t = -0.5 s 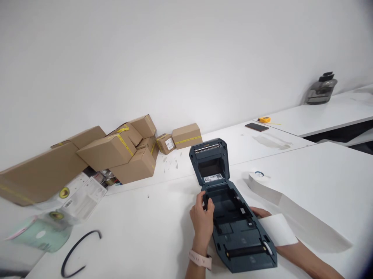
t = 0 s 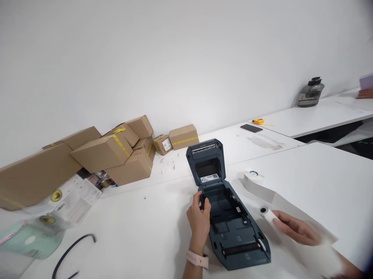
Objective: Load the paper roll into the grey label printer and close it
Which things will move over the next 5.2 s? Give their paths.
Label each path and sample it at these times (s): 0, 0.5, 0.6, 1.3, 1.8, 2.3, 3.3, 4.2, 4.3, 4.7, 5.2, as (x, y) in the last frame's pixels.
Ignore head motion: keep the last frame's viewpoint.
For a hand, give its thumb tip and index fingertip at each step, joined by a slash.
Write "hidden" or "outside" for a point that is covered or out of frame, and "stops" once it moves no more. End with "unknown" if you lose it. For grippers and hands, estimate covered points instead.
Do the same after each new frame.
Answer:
grey label printer: (226, 211) (224, 210) (224, 211) (222, 210) (227, 215) (236, 231) (232, 228) (232, 234) (231, 232) (230, 229) (233, 223)
small white paper roll: (241, 217) (225, 213) (222, 212) (223, 212) (224, 213) (234, 230) hidden hidden hidden hidden (225, 214)
left hand: (206, 198)/(203, 192) (205, 199)/(202, 192) (206, 199)/(202, 192) (231, 264)/(238, 234) (237, 266)/(250, 271) outside outside/(238, 251) outside outside (219, 255)/(205, 229) (189, 199)/(187, 186)

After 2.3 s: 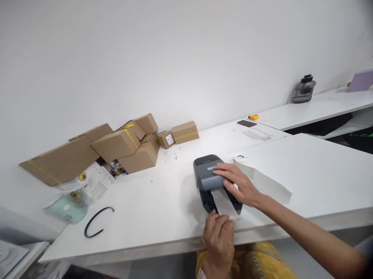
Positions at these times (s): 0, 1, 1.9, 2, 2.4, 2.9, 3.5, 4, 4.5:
small white paper roll: (219, 193) hidden hidden hidden hidden (213, 183) (213, 183) (213, 184) (244, 176)
left hand: (227, 223)/(235, 224) (224, 218)/(218, 200) (227, 233)/(228, 231) (221, 233)/(221, 223) (206, 203)/(197, 188) (186, 169)/(185, 163) (205, 175)/(197, 168) stops
right hand: (224, 179)/(213, 172) (234, 199)/(220, 193) (227, 198)/(217, 193) (225, 196)/(216, 192) (228, 195)/(219, 186) (220, 152)/(214, 140) (209, 145)/(207, 141) (211, 186)/(211, 186) (242, 180)/(241, 176)

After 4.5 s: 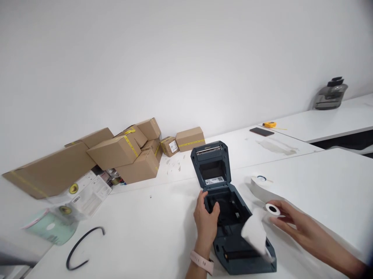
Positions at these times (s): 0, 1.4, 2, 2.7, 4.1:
grey label printer: (229, 213) (231, 214) (225, 216) (227, 215) (234, 228)
large white label roll: (261, 185) hidden (225, 208) (223, 208) hidden
small white paper roll: (272, 212) (258, 207) stops
left hand: (215, 203)/(207, 192) (209, 202)/(202, 188) (208, 202)/(206, 195) (209, 203)/(210, 196) outside

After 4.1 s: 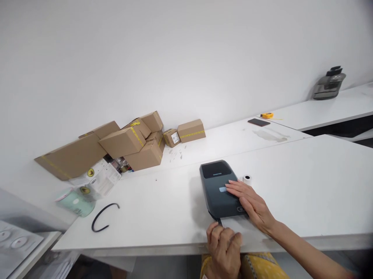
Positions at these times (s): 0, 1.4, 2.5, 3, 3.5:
grey label printer: (222, 190) (224, 190) (223, 191) (223, 186) (222, 180)
left hand: (233, 237)/(240, 236) (223, 222)/(222, 211) (210, 222)/(205, 206) unknown

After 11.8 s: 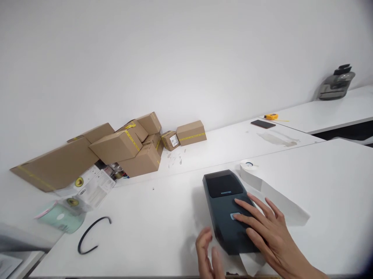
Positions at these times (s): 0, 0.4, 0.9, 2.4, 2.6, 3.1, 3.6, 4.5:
grey label printer: (231, 212) (234, 210) (228, 205) (229, 199) (228, 199) (228, 198) (228, 199) (227, 203)
large white label roll: (248, 170) (248, 170) (248, 170) (248, 170) (248, 170) (249, 170) (245, 176) (224, 199)
small white paper roll: hidden hidden (227, 206) (255, 194) (252, 195) (253, 196) hidden hidden
left hand: (209, 244)/(207, 229) (207, 230)/(201, 211) (210, 187)/(206, 181) (214, 189)/(207, 180) (214, 189)/(207, 180) (210, 190)/(203, 179) (210, 188)/(203, 179) (213, 193)/(214, 187)
right hand: (246, 229)/(233, 216) (271, 225)/(253, 198) (218, 139)/(219, 127) (257, 195)/(252, 191) (259, 198)/(251, 196) (258, 173)/(249, 161) (243, 190)/(230, 176) (227, 211)/(215, 191)

